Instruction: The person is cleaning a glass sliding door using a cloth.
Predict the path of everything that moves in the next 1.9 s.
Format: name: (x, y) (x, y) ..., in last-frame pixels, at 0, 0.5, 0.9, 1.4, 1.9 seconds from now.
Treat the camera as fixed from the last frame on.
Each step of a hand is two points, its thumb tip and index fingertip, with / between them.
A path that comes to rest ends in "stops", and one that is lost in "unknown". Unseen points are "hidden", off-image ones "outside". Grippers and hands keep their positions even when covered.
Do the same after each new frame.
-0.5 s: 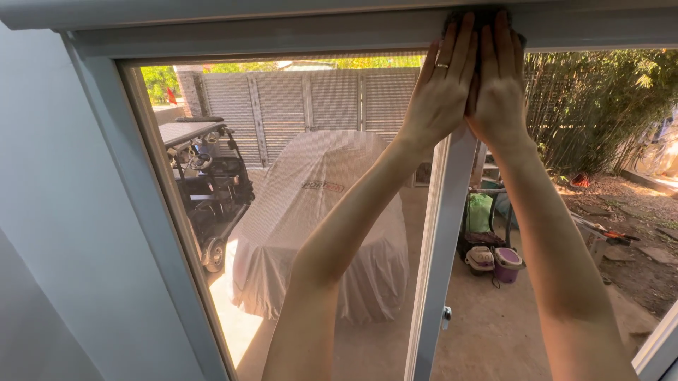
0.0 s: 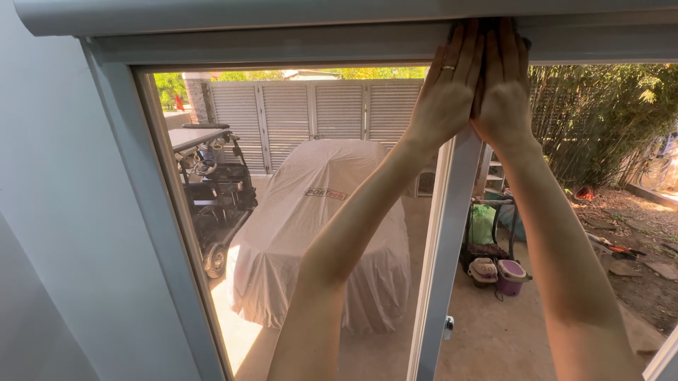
dark grey cleaning cloth: (487, 36) (489, 42) (487, 65) (486, 73) (482, 113)
left hand: (472, 82)/(478, 39) (473, 90)/(479, 46) (472, 112)/(477, 67) (472, 120)/(476, 75) (467, 156)/(471, 116)
right hand: (473, 73)/(488, 31) (477, 80)/(491, 40) (475, 102)/(490, 66) (474, 114)/(490, 75) (471, 145)/(486, 114)

